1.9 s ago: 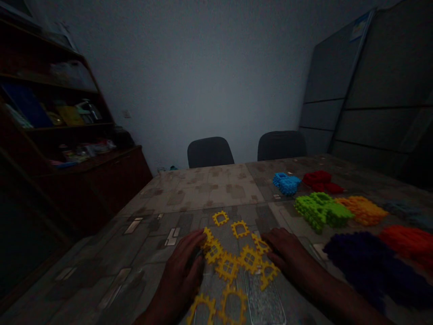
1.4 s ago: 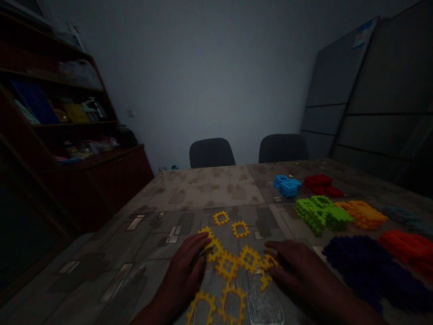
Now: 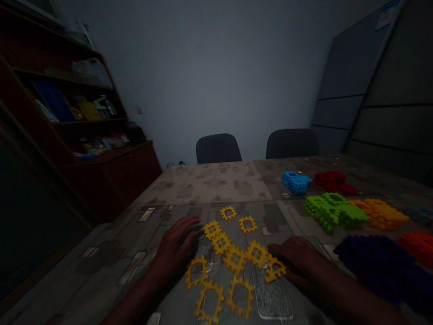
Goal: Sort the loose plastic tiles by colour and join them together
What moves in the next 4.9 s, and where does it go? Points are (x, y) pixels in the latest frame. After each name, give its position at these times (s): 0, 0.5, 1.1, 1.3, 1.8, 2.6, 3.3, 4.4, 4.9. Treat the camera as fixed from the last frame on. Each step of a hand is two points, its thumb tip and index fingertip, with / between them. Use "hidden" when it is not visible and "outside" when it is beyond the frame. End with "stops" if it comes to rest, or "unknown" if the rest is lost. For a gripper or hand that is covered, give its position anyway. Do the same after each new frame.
yellow arch-opening tile: (210, 302) (210, 302) (210, 302) (210, 302) (210, 302) (213, 308) hidden (211, 309) (214, 310)
yellow arch-opening tile: (240, 296) (240, 296) (240, 296) (240, 296) (240, 296) (240, 296) (249, 308) hidden hidden
left hand: (194, 230)/(200, 222) (193, 243)/(199, 237) (194, 240)/(200, 233) (198, 244)/(205, 235) (204, 254)/(213, 246) outside/(213, 297) outside/(258, 302) outside/(213, 284) outside/(221, 286)
right hand: (283, 271)/(266, 252) (287, 272)/(269, 250) (290, 266)/(276, 248) (292, 267)/(276, 249) (290, 283)/(267, 248) (289, 282)/(269, 249) (291, 280)/(266, 250) (285, 278)/(269, 251) (286, 277)/(268, 251)

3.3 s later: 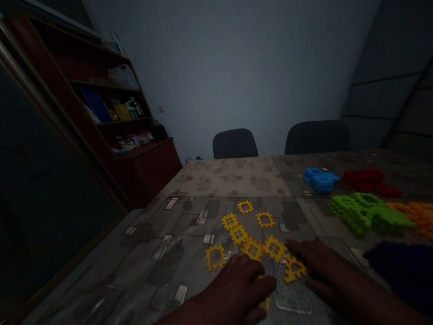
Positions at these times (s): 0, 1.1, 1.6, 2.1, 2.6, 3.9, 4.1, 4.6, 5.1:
yellow arch-opening tile: (216, 257) (216, 257) (216, 257) (216, 253) (231, 291) (244, 287) stops
yellow arch-opening tile: (265, 219) (265, 219) (265, 219) (265, 219) (265, 219) (265, 221) (269, 220) (226, 219) (231, 275)
left hand: outside/(275, 292) (221, 321)/(232, 269) (233, 324)/(239, 271) (210, 268)/(218, 239) (222, 322)/(238, 266) (262, 232)/(265, 215) (270, 233)/(274, 212) (223, 226)/(229, 198) (227, 296)/(234, 243)
right hand: (311, 278)/(284, 245) (304, 275)/(287, 247) (305, 274)/(286, 247) (305, 273)/(287, 245) (304, 273)/(287, 245) (308, 277)/(286, 243) (310, 280)/(284, 244) (309, 279)/(286, 244) (308, 278)/(287, 242)

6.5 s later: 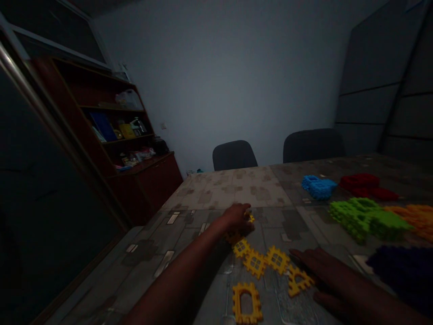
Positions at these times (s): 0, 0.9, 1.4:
yellow triangular tile: (298, 281) (298, 281) (307, 269)
yellow arch-opening tile: (250, 218) (228, 247) (240, 276)
left hand: (253, 219)/(252, 209) (226, 238)/(232, 226) (237, 299)/(240, 247)
right hand: (318, 295)/(292, 256) (306, 287)/(284, 251) (314, 273)/(295, 240)

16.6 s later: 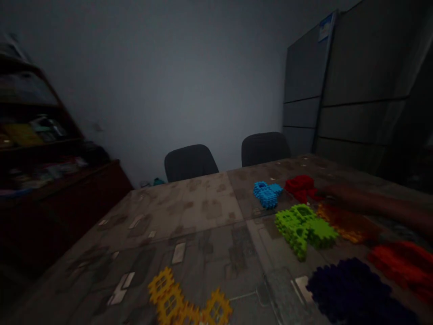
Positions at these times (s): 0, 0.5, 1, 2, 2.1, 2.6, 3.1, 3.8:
yellow square window tile: (189, 318) (189, 318) (189, 318) outside outside outside stops
yellow square window tile: (217, 310) (217, 310) (230, 300) (252, 283) (256, 289) (256, 291) (250, 316) outside

